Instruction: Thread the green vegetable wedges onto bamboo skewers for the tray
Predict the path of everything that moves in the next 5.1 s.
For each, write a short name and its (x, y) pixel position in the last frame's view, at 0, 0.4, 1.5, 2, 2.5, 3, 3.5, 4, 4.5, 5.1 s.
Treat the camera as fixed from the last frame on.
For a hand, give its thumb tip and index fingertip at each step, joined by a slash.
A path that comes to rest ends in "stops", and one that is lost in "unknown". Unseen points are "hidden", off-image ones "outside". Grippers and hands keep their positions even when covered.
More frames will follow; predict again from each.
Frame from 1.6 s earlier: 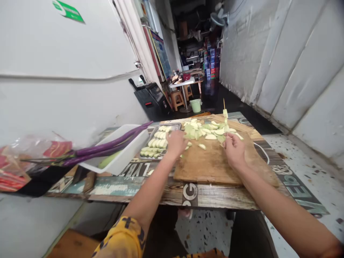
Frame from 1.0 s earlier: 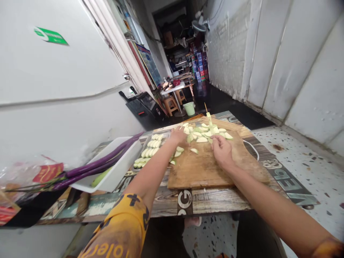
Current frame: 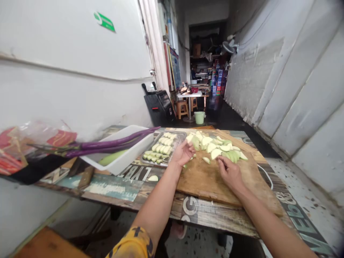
bamboo skewer loaded with green wedges: (213, 149) (205, 154) (207, 153) (204, 155) (204, 156) (204, 155) (202, 155) (202, 155) (211, 150) (220, 144)
pale green vegetable wedge: (190, 138) (183, 138) (185, 140) (185, 140) (184, 140) (185, 140) (186, 141) (186, 141) (199, 139) (215, 136)
left hand: (188, 138)/(189, 142) (178, 135)/(181, 143) (181, 137)/(186, 139) (181, 138)/(186, 138) (181, 138)/(186, 138) (182, 137)/(185, 138) (183, 138)/(185, 137) (184, 138)/(185, 138) (193, 143)/(194, 142) (191, 156)/(195, 153)
right hand: (220, 161)/(216, 157) (214, 165)/(212, 163) (214, 164)/(212, 162) (212, 166)/(210, 164) (213, 166)/(210, 164) (212, 166)/(210, 164) (211, 167)/(208, 165) (211, 166)/(207, 165) unknown

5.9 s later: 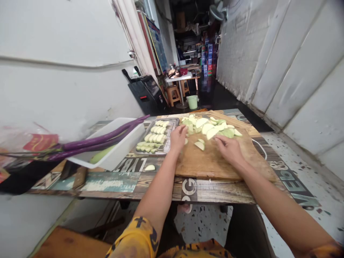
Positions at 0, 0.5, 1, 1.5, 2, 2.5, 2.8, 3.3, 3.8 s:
bamboo skewer loaded with green wedges: (208, 129) (199, 137) (199, 138) stops
pale green vegetable wedge: (202, 123) (192, 132) (192, 133) stops
left hand: (187, 127)/(188, 127) (175, 125)/(178, 124) (176, 125)/(178, 123) (175, 125)/(177, 123) (175, 124)/(177, 122) (178, 124)/(179, 123) (178, 124)/(179, 122) (177, 124)/(178, 124) (180, 126)/(180, 126)
right hand: (216, 139)/(212, 137) (211, 146)/(206, 143) (210, 146)/(205, 144) (210, 146)/(205, 144) (209, 147)/(205, 144) (209, 147)/(204, 144) (208, 148)/(203, 146) stops

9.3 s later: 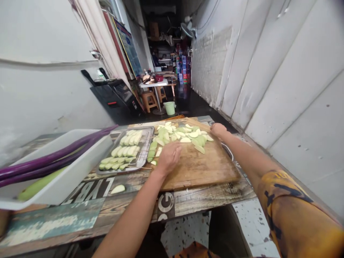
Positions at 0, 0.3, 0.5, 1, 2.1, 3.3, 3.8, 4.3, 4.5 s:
thin bamboo skewer: hidden hidden hidden (185, 127) (179, 126) (194, 119) (204, 123) (190, 126) (185, 144)
pale green vegetable wedge: hidden (176, 155) (176, 155) (176, 155) (176, 155) (176, 155) (176, 154) (172, 143) (171, 139)
left hand: (179, 149)/(182, 147) (165, 146)/(168, 141) (171, 146)/(171, 142) (183, 160)/(174, 153) (130, 166)/(138, 167) (153, 153)/(156, 150) (179, 157)/(175, 150) (179, 143)/(175, 144) (169, 137)/(171, 139)
right hand: (211, 132)/(211, 131) (210, 131)/(210, 130) (212, 129)/(211, 130) (195, 139)/(191, 136) (187, 148)/(186, 149) (191, 140)/(191, 134) (201, 132)/(200, 132) (194, 140)/(191, 136) (186, 146)/(184, 147)

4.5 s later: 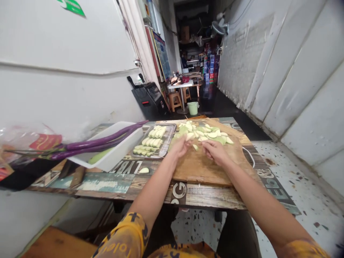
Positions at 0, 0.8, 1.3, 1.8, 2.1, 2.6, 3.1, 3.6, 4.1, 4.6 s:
thin bamboo skewer: (201, 141) (192, 150) (193, 149) (194, 150) (193, 151) (194, 153) (194, 153) (202, 156) (205, 149) (207, 133)
pale green vegetable wedge: (189, 136) (176, 133) (178, 133) (180, 133) (179, 133) (182, 135) (184, 137) (198, 142) (201, 137) (209, 133)
left hand: (188, 133)/(189, 136) (173, 132)/(174, 133) (175, 133)/(176, 132) (178, 133)/(177, 133) (176, 131)/(177, 132) (179, 132)/(178, 133) (182, 134)/(181, 134) (195, 139)/(194, 140) (191, 135)/(193, 135) (198, 151)/(201, 147)
right hand: (203, 143)/(200, 144) (193, 152)/(191, 151) (194, 151)/(191, 150) (192, 151)/(191, 152) (191, 151)/(191, 155) (194, 154)/(190, 152) (193, 154)/(190, 153) (196, 148)/(193, 149) (199, 143)/(197, 144) (206, 137)/(205, 138)

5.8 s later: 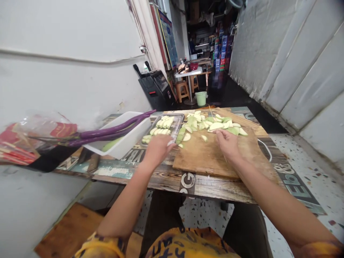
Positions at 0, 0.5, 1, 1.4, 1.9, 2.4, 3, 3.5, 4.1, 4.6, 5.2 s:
thin bamboo skewer: (214, 124) (214, 125) (214, 128) (204, 139) (200, 141) stops
pale green vegetable wedge: (216, 126) (215, 127) (215, 127) (202, 137) stops
pale green vegetable wedge: (187, 137) (192, 132) (199, 126) (189, 122) (182, 122) (182, 122) (183, 123) (183, 123) (186, 124) (187, 124) (192, 126)
left hand: (175, 145)/(175, 141) (185, 142)/(191, 138) (204, 131)/(202, 124) (187, 122)/(188, 121) (179, 122)/(180, 121) (179, 121)/(181, 120) (181, 121)/(181, 121) (181, 121)/(181, 121) (184, 122)/(184, 122) (185, 123)/(185, 122) (191, 124)/(190, 123)
right hand: (217, 131)/(213, 132) (216, 133)/(212, 133) (214, 133)/(211, 134) (206, 142)/(202, 144) (205, 144)/(201, 145) (205, 144)/(201, 145) (203, 145)/(199, 147) (203, 145)/(199, 147) (202, 145)/(199, 148) (202, 144)/(200, 148) (204, 143)/(201, 146)

